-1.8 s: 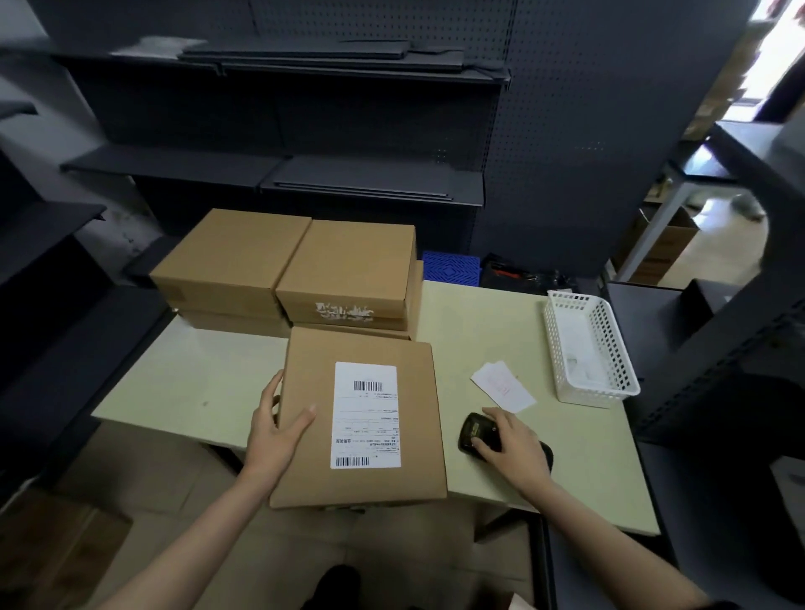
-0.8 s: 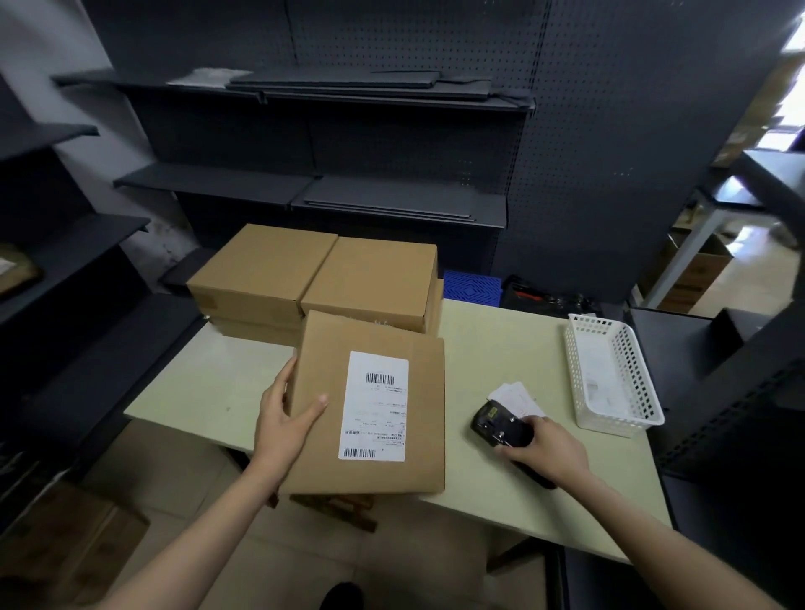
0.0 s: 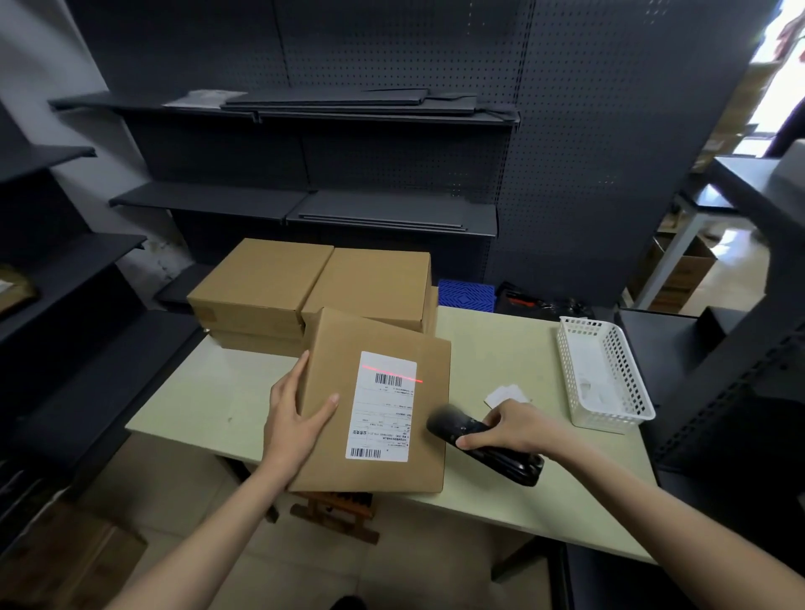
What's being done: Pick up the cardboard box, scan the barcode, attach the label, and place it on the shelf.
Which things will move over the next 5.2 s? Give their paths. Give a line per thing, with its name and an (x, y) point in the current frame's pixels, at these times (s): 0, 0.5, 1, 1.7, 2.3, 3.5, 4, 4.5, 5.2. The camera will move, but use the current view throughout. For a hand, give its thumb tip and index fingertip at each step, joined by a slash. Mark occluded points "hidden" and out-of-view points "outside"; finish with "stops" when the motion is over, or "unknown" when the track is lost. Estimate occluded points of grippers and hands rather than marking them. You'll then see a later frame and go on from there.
cardboard box with barcode shipping label: (375, 404) (372, 406) (392, 433) (394, 432) (386, 429) (392, 437) stops
black handheld barcode scanner: (485, 445) (485, 451) (518, 459) (512, 460) (504, 457) stops
white sticker label with red stamp: (509, 395) (509, 395) (509, 395) (509, 395) (509, 395) (513, 403) (501, 383) (443, 353) (395, 358)
left hand: (334, 395)/(304, 350) (331, 397)/(300, 356) (349, 419)/(328, 381) (350, 409)/(332, 381) (349, 408)/(333, 379) (353, 412)/(350, 395) (353, 408)/(349, 401) (370, 374)/(370, 381) (388, 363)/(390, 367)
right hand: (458, 440)/(486, 442) (459, 449)/(484, 439) (495, 468)/(527, 444) (481, 449)/(492, 430) (426, 440)/(450, 412) (520, 401)/(523, 407) (516, 382)/(515, 389) (459, 356)/(457, 361) (417, 367)/(409, 366)

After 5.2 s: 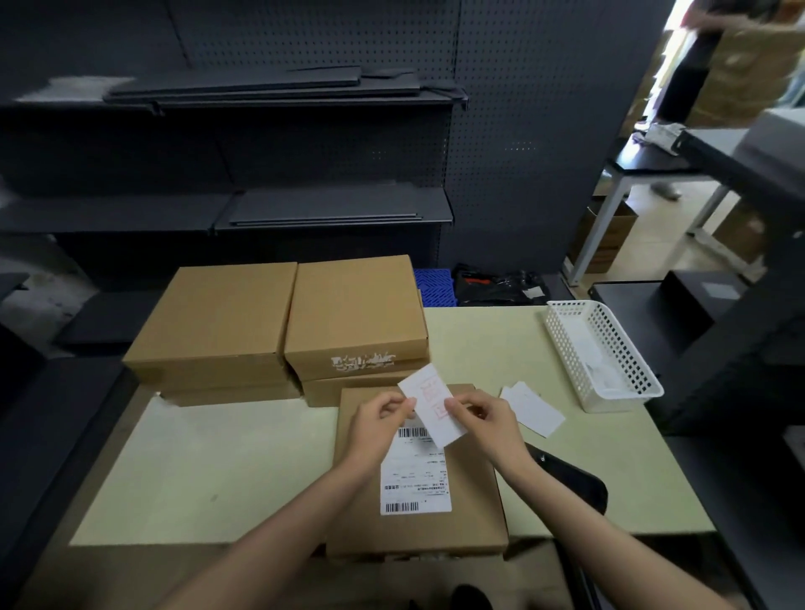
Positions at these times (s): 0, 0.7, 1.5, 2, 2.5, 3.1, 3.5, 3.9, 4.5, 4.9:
white sticker label with red stamp: (433, 404) (419, 448) (416, 442) (412, 450) (412, 426) (415, 408) (425, 409) (422, 413) (410, 419) (401, 427)
left hand: (410, 402)/(414, 406) (414, 419)/(410, 429) (421, 412)/(416, 414) (420, 415)/(417, 417) (425, 417)/(418, 393) (409, 423)/(410, 406) (418, 418)/(420, 391) (376, 445)/(398, 429) (415, 399)/(404, 402) (410, 405)/(394, 413)
right hand: (447, 402)/(443, 406) (448, 395)/(443, 395) (443, 428)/(441, 435) (445, 433)/(442, 437) (449, 434)/(443, 438) (469, 443)/(459, 445) (480, 444)/(473, 447) (480, 437)/(473, 441) (450, 405)/(448, 406) (434, 409)/(429, 413)

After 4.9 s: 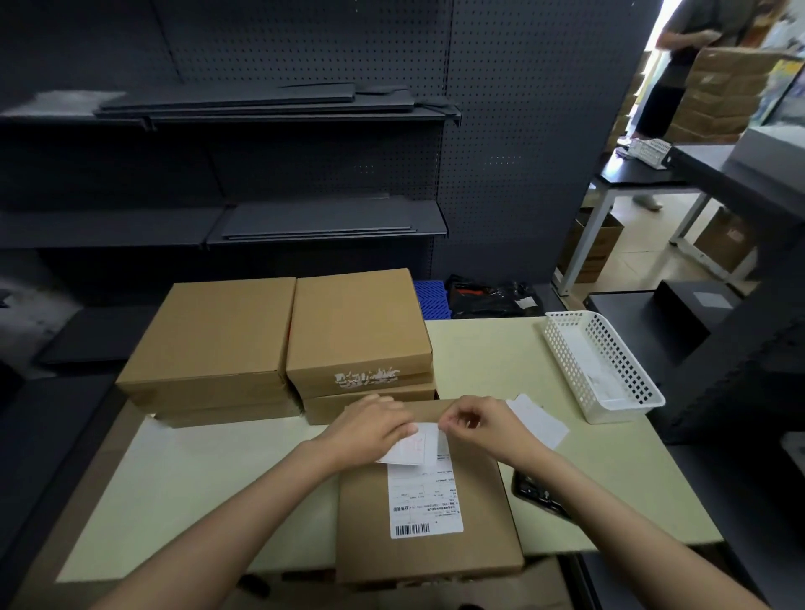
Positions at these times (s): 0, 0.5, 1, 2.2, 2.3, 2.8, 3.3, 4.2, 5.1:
white sticker label with red stamp: (413, 445) (413, 440) (425, 429) (448, 419) (454, 416) (491, 404) (515, 409) (471, 410) (417, 419)
translucent label backing paper: hidden hidden hidden (499, 440) (512, 439) (591, 408) (623, 372) hidden hidden
left hand: (419, 422)/(403, 430) (416, 413)/(408, 406) (435, 420)/(431, 417) (425, 411)/(433, 411) (429, 407)/(437, 409) (483, 392)/(484, 375) (513, 377)/(518, 376) (460, 394)/(462, 386) (392, 409)/(390, 413)
right hand: (444, 425)/(440, 429) (443, 430)/(436, 433) (435, 426)/(431, 429) (535, 451)/(534, 458) (550, 453)/(552, 461) (613, 412)/(614, 420) (636, 363)/(637, 371) (511, 403)/(515, 408) (451, 408)/(453, 411)

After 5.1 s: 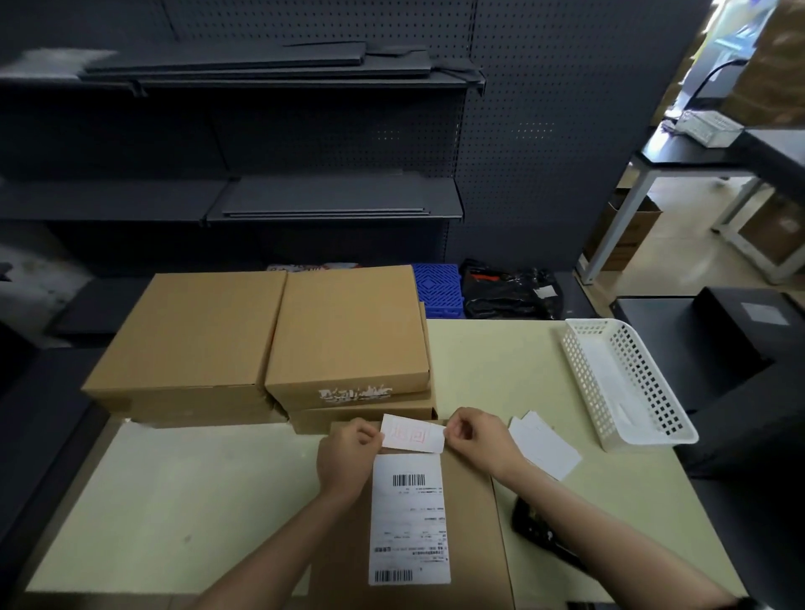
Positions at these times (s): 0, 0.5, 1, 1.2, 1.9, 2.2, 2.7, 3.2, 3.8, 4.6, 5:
cardboard box with barcode shipping label: (410, 518) (410, 518) (410, 518) (410, 518) (410, 518) (410, 518) (410, 524) (421, 543) outside outside hidden
white sticker label with red stamp: (413, 434) (415, 436) (414, 437) (414, 437) (414, 436) (414, 436) outside stops
left hand: (381, 432)/(380, 436) (385, 432)/(383, 440) (381, 438)/(372, 442) (376, 444)/(373, 434) (377, 446)/(381, 422) (379, 443)/(383, 423) (355, 467)/(329, 441) (353, 525)/(333, 505) outside/(210, 602) unknown
right hand: (448, 434)/(450, 438) (452, 433)/(453, 434) (454, 434)/(460, 436) (448, 438)/(451, 430) (444, 452)/(443, 420) (445, 450)/(443, 420) (458, 457)/(473, 421) (488, 505)/(492, 480) (437, 533)/(444, 482) outside unknown

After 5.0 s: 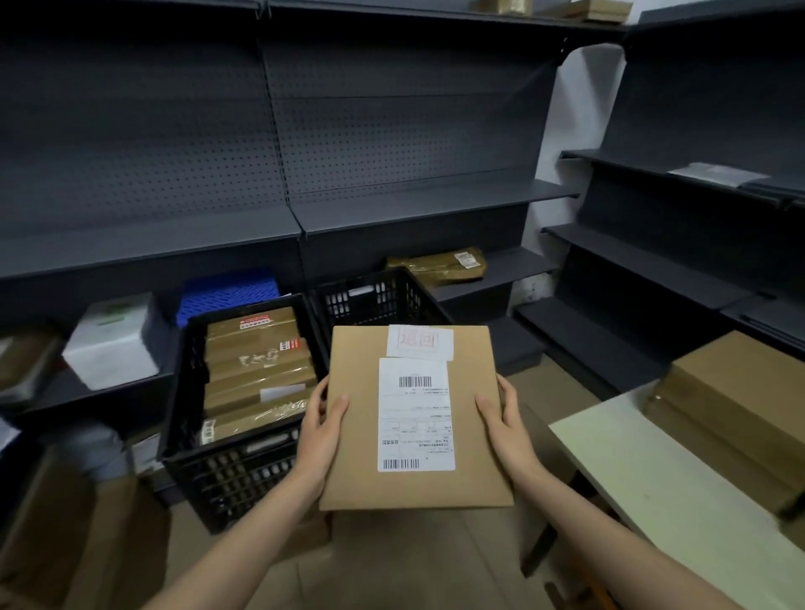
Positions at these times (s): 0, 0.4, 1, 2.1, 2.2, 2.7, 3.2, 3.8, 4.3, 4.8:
cardboard box with barcode shipping label: (415, 415) (399, 383) (394, 316) (382, 321) (378, 323) (380, 329) (370, 320) (369, 330) stops
left hand: (345, 391)/(335, 375) (335, 364)/(322, 352) (352, 295)/(339, 289) (363, 264)/(354, 267) (366, 277)/(355, 272) (370, 291)/(362, 281) (359, 299)/(354, 279) stops
right hand: (480, 392)/(490, 373) (447, 354)/(454, 346) (427, 285)/(434, 278) (405, 281)/(405, 265) (403, 280)/(402, 263) (392, 290)/(383, 272) (385, 293)/(376, 273) stops

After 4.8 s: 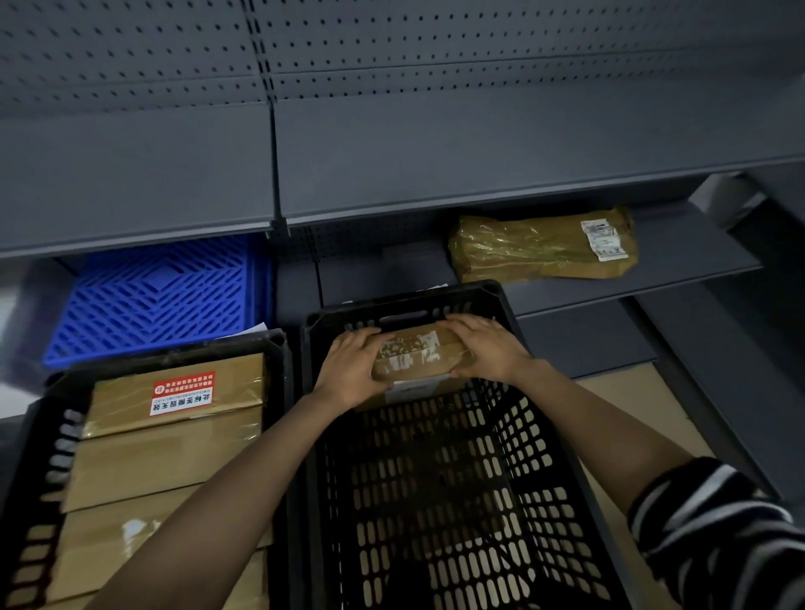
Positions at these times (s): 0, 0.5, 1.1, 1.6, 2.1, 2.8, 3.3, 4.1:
cardboard box with barcode shipping label: (413, 362) (410, 358) (399, 348) (399, 348) (399, 348) hidden hidden hidden
left hand: (394, 380)/(393, 328) (407, 386)/(411, 333) (519, 447)/(534, 389) outside outside unknown
right hand: (450, 373)/(438, 315) (458, 381)/(447, 326) (561, 446)/(551, 387) outside outside unknown

